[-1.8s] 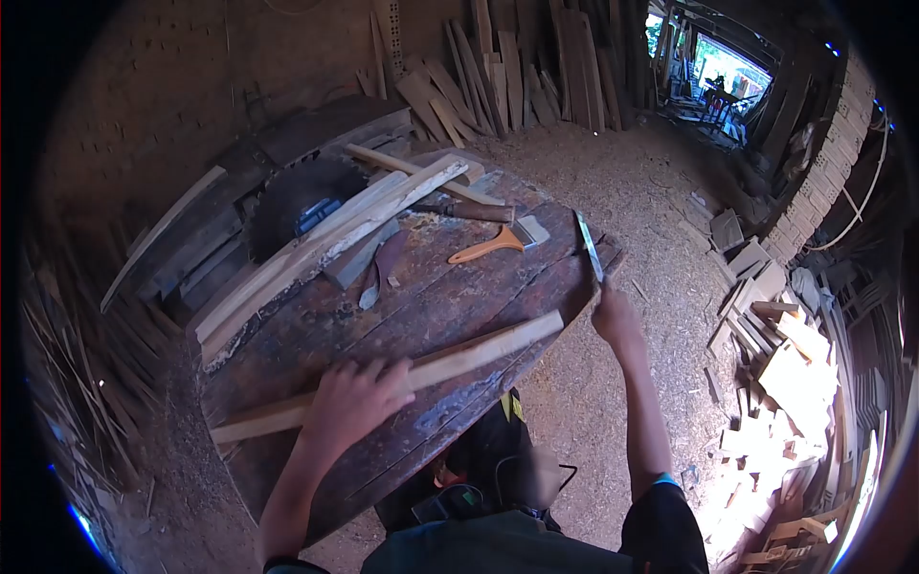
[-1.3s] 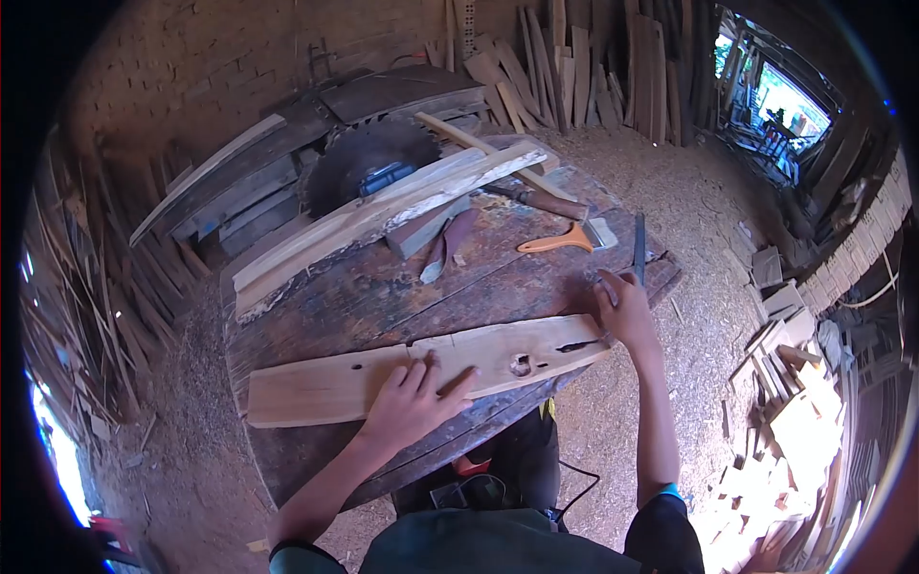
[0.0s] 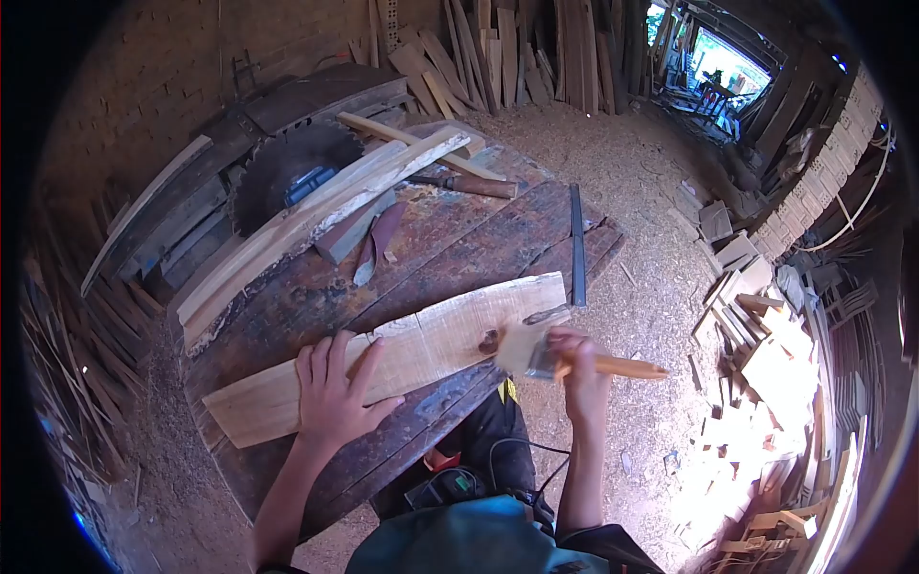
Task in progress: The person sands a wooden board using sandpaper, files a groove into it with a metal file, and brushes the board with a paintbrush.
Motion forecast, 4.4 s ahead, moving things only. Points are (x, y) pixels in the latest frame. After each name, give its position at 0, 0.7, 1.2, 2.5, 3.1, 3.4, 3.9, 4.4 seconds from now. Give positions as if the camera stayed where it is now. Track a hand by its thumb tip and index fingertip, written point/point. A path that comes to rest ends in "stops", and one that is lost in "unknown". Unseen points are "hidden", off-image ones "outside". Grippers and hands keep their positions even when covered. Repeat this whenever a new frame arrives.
wooden board with knot holes: (395, 356) (392, 357) (371, 363) (421, 356) (422, 364) (423, 359) stops
orange-handled paintbrush: (572, 360) (475, 392) (231, 387) (285, 342) (487, 298) (508, 327) (452, 347) (362, 320)
left hand: (397, 398)/(379, 342) (414, 418)/(405, 350) (232, 388)/(230, 375) (275, 339)/(274, 334) (476, 327)/(480, 305) (328, 346)/(317, 323) (327, 343)/(316, 328) (317, 340)/(312, 326)
right hand: (567, 337)/(560, 338) (462, 404)/(449, 374) (487, 298)/(493, 289) (514, 388)/(519, 327) (504, 346)/(501, 325) (522, 347)/(520, 335) (430, 367)/(418, 330) (360, 368)/(346, 335)

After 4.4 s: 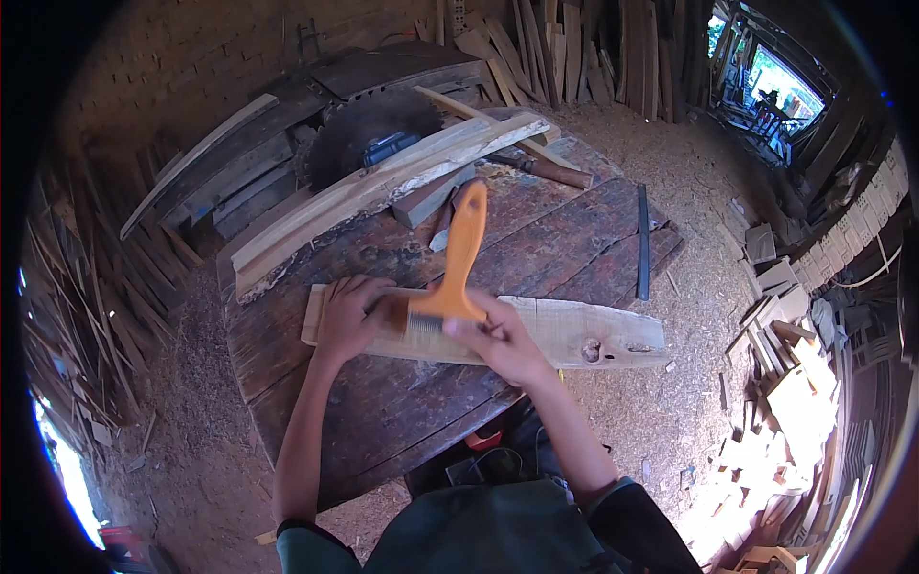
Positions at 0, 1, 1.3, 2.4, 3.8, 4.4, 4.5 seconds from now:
wooden board with knot holes: (488, 329) (466, 328) (469, 332) (468, 330) (509, 301) (504, 305) (504, 308)
orange-handled paintbrush: (454, 280) (454, 249) (430, 267) (343, 261) (627, 367) (680, 367) (697, 374)
left hand: (389, 299)/(384, 285) (315, 263)/(324, 259) (307, 263)/(317, 258) (267, 269)/(280, 258) (394, 304)/(357, 279) (396, 307)/(359, 278) (398, 310)/(361, 278)
right hand: (445, 327)/(434, 293) (447, 296)/(425, 287) (439, 313)/(415, 314) (314, 284)/(317, 276) (617, 356)/(627, 342) (681, 350)/(686, 342) (696, 353)/(701, 344)

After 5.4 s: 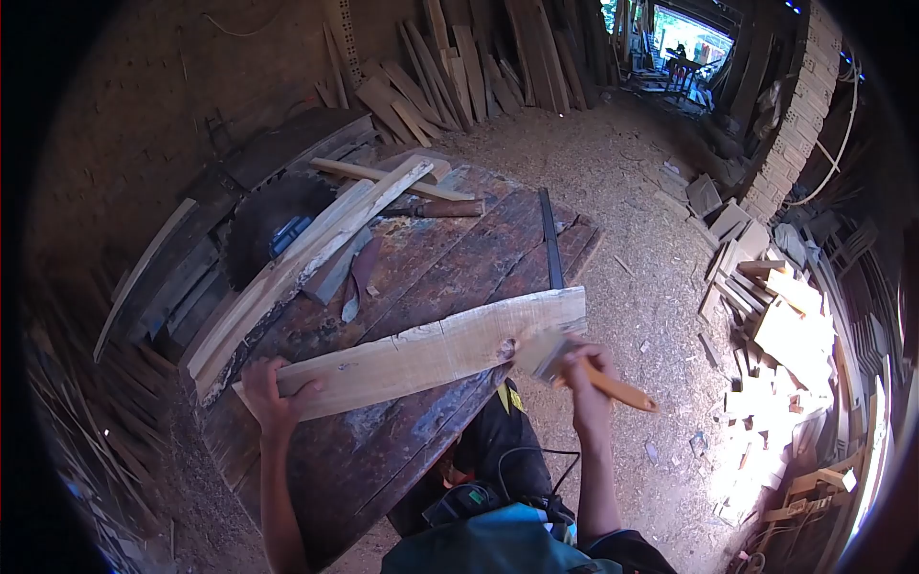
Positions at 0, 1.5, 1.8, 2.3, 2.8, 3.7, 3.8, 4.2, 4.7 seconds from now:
wooden board with knot holes: (414, 357) (424, 414) (426, 415) (427, 415) (424, 397) (441, 390) (441, 393) (431, 399) (430, 400)
orange-handled paintbrush: (579, 370) (589, 365) (572, 382) (614, 356) (394, 464) (443, 389) (466, 395) (225, 403) (262, 472)
left hand: (321, 383)/(283, 365) (346, 468)/(323, 425) (348, 465)/(321, 415) (346, 465)/(319, 416) (420, 485)/(417, 435) (488, 396)/(495, 378) (499, 417)/(507, 397) (262, 388)/(266, 377) (305, 464)/(310, 446)
right hand: (572, 356)/(574, 355) (580, 339)/(573, 366) (558, 359)/(559, 374) (604, 334)/(601, 353) (385, 470)/(394, 438) (584, 337)/(580, 349) stops

